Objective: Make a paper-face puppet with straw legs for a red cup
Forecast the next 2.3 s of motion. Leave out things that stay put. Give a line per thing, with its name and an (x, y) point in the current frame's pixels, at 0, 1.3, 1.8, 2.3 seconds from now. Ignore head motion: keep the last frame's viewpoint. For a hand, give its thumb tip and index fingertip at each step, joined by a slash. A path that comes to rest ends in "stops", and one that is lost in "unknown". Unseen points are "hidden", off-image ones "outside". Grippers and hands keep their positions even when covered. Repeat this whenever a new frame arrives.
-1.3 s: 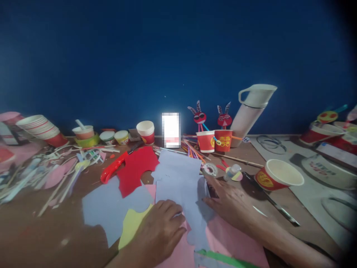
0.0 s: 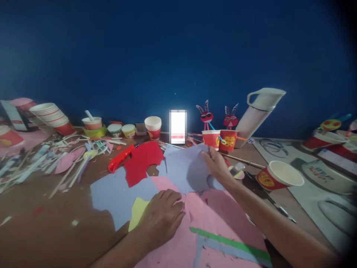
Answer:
stack of pale blue paper sheets: (191, 168) hidden (186, 198) (189, 195)
left hand: (180, 211)/(182, 211) (160, 186)/(163, 172) unknown

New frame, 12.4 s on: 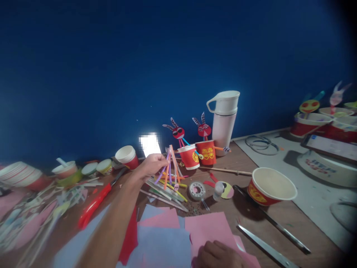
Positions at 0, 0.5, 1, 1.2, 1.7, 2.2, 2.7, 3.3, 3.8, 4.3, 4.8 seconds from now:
purple and orange straw legs: (168, 170) (162, 181) (159, 206) (157, 218) (134, 217) (106, 244) outside outside outside outside outside
orange, yellow and pink straw bundle: (177, 170) (170, 179) (169, 188) (168, 193) (156, 191) (158, 189) (170, 187) stops
left hand: (170, 159)/(168, 165) (166, 171)/(160, 176) unknown

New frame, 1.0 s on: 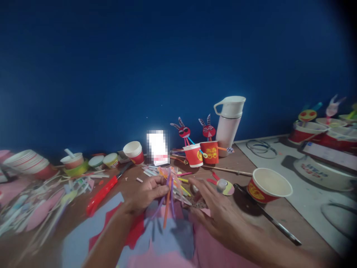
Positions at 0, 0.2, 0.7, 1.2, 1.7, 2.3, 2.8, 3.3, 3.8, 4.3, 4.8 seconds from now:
purple and orange straw legs: (169, 194) (168, 204) (147, 202) (124, 222) (158, 265) outside outside outside outside (171, 254) (167, 251)
orange, yellow and pink straw bundle: (176, 181) (176, 184) (166, 182) (166, 181) (176, 181) stops
right hand: (194, 207)/(188, 182) (179, 191)/(177, 183) (171, 199)/(174, 206) (177, 189)/(176, 193) (174, 220)/(173, 220) (187, 261)/outside outside (186, 262)/(197, 267) (186, 262)/outside outside outside

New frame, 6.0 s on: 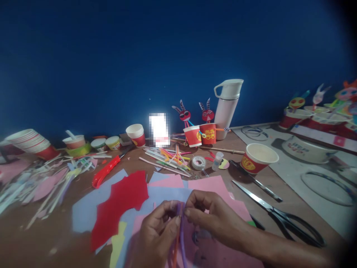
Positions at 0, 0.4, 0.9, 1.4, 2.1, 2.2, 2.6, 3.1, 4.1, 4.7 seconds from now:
purple and orange straw legs: (179, 235) (180, 237) (181, 236) (180, 238) (175, 233) (175, 236) (173, 236) (174, 237) (173, 242) (169, 235)
yellow paper face with red ears: (222, 164) (222, 164) (222, 164) (222, 164) (222, 164) (222, 164) (222, 163) (223, 162) (222, 159) (221, 132)
left hand: (184, 216)/(185, 206) (178, 209)/(180, 212) (174, 208)/(176, 208) (183, 212)/(184, 212) (179, 210)/(178, 207) (178, 209)/(178, 208) (174, 206)/(174, 205) (174, 208)/(175, 206) (176, 212)/(177, 212) (171, 207)/(173, 207)
right hand: (185, 213)/(191, 217) (184, 216)/(192, 219) (185, 214)/(192, 216) (183, 215)/(190, 217) (238, 166)/(239, 171) (232, 167)/(234, 166) (222, 166)/(223, 161) (220, 163)/(220, 159) (218, 163)/(218, 159) (221, 135)/(223, 144)

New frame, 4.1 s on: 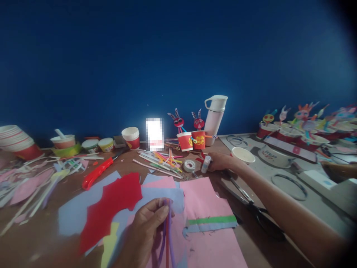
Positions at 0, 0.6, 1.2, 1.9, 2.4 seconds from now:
purple and orange straw legs: (167, 232) (163, 227) (156, 211) (157, 214) (156, 220)
yellow paper face with red ears: (210, 162) (210, 137) (176, 157) (172, 165) (164, 171)
left hand: (171, 205)/(171, 207) (166, 202)/(167, 203) (160, 193)/(160, 197) (162, 194)/(158, 192) (161, 197)/(159, 194)
right hand: (207, 166)/(207, 163) (209, 140)/(211, 148) (179, 158)/(182, 168) (174, 170)/(178, 177) (169, 177)/(174, 184)

